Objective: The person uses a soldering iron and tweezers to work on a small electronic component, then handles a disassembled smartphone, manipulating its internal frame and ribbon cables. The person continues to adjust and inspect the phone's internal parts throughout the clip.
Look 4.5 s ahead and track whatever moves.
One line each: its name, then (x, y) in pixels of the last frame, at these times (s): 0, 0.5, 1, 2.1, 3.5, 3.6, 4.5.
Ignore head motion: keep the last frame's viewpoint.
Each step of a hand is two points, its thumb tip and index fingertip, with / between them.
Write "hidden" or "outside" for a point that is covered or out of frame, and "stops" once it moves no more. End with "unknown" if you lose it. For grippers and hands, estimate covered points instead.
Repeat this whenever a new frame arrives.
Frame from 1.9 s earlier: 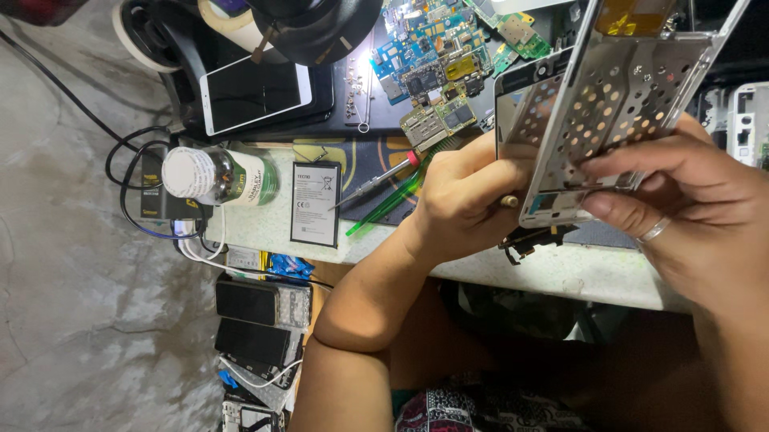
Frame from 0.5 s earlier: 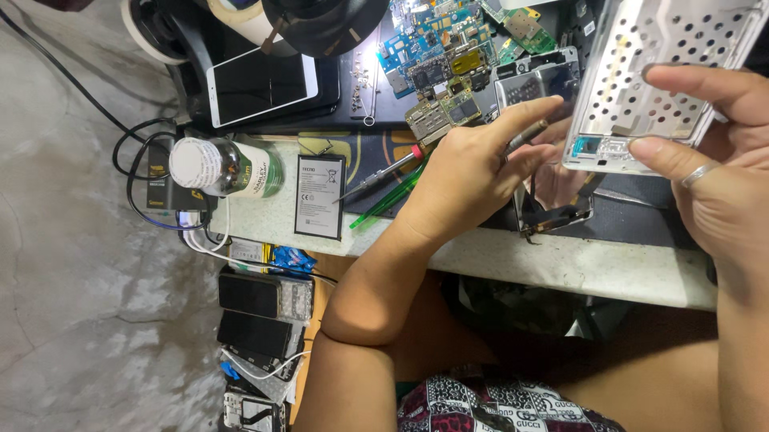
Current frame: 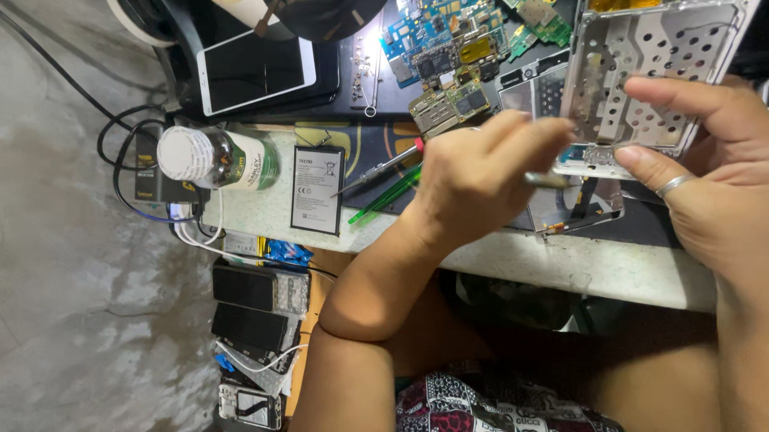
silver phone frame with perforated plate: (649, 78) (633, 84) (636, 88) (627, 78) (657, 70) stops
metal craft knife: (543, 180) (565, 194) (548, 191) (442, 210) (511, 189) (511, 188) (524, 209)
left hand: (564, 148)/(564, 126) (566, 164)/(576, 149) (557, 151)/(570, 140) (478, 231)/(527, 160) (581, 184)/(552, 170) (580, 184)/(550, 169) (586, 197)/(556, 183)
right hand: (613, 151)/(634, 87) (599, 163)/(623, 105) (596, 175)/(616, 119) (595, 166)/(619, 101) (609, 167)/(647, 76) (612, 166)/(651, 75) (622, 161)/(666, 68)

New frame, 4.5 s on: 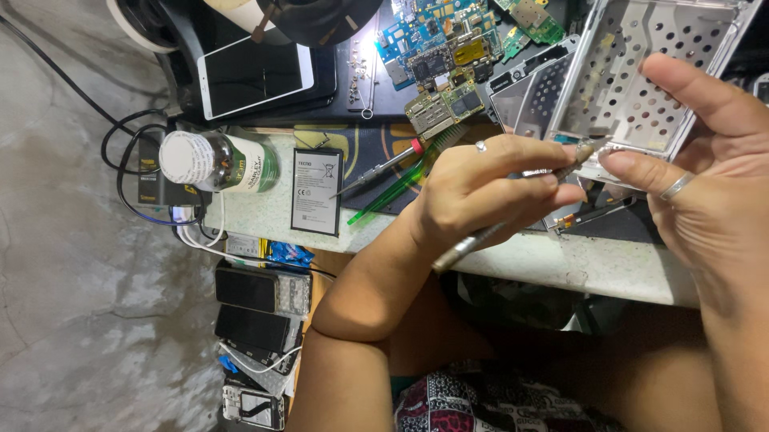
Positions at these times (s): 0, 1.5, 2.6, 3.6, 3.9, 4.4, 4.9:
silver phone frame with perforated plate: (649, 74) (657, 76) (663, 73) (668, 73) (665, 74) (659, 73) (650, 75)
metal craft knife: (517, 208) (532, 223) (541, 226) (550, 228) (539, 238) (530, 228) (445, 209)
left hand: (577, 196)/(546, 182) (585, 199)/(535, 209) (561, 209)/(527, 235) (572, 201)/(536, 233) (576, 214)/(534, 228) (578, 211)/(561, 207) (501, 174)/(495, 150)
right hand: (613, 161)/(652, 70) (620, 164)/(667, 68) (634, 165)/(686, 65) (637, 148)/(687, 71) (636, 155)/(683, 73) (628, 154)/(676, 68) (630, 151)/(669, 69)

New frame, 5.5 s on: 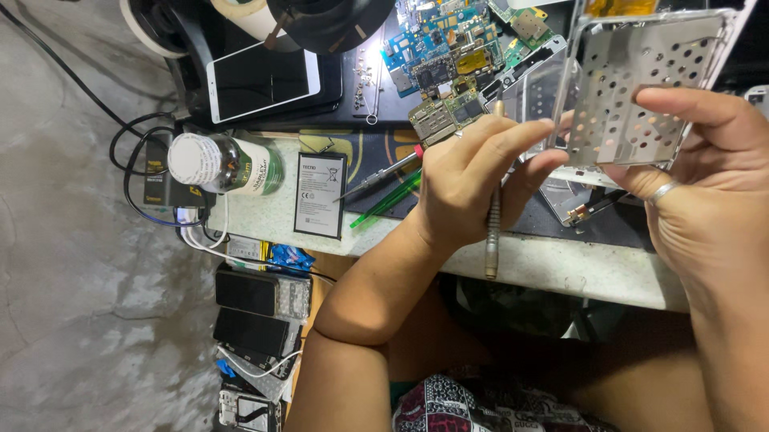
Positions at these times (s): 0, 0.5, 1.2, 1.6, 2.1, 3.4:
silver phone frame with perforated plate: (643, 86) (620, 92) (603, 89) (604, 81) (595, 86) (610, 104)
metal craft knife: (495, 192) (504, 206) (496, 209) (488, 204) (506, 210) (473, 198)
left hand: (564, 150)/(546, 116) (555, 133)/(534, 144) (530, 120)/(516, 140) (513, 110)/(505, 127) (532, 116)/(514, 143) (546, 142)/(527, 156)
right hand: (608, 164)/(649, 103) (590, 163)/(719, 53) (606, 151)/(642, 104) (615, 143)/(662, 92) (587, 165)/(619, 105) (655, 139)/(646, 113)

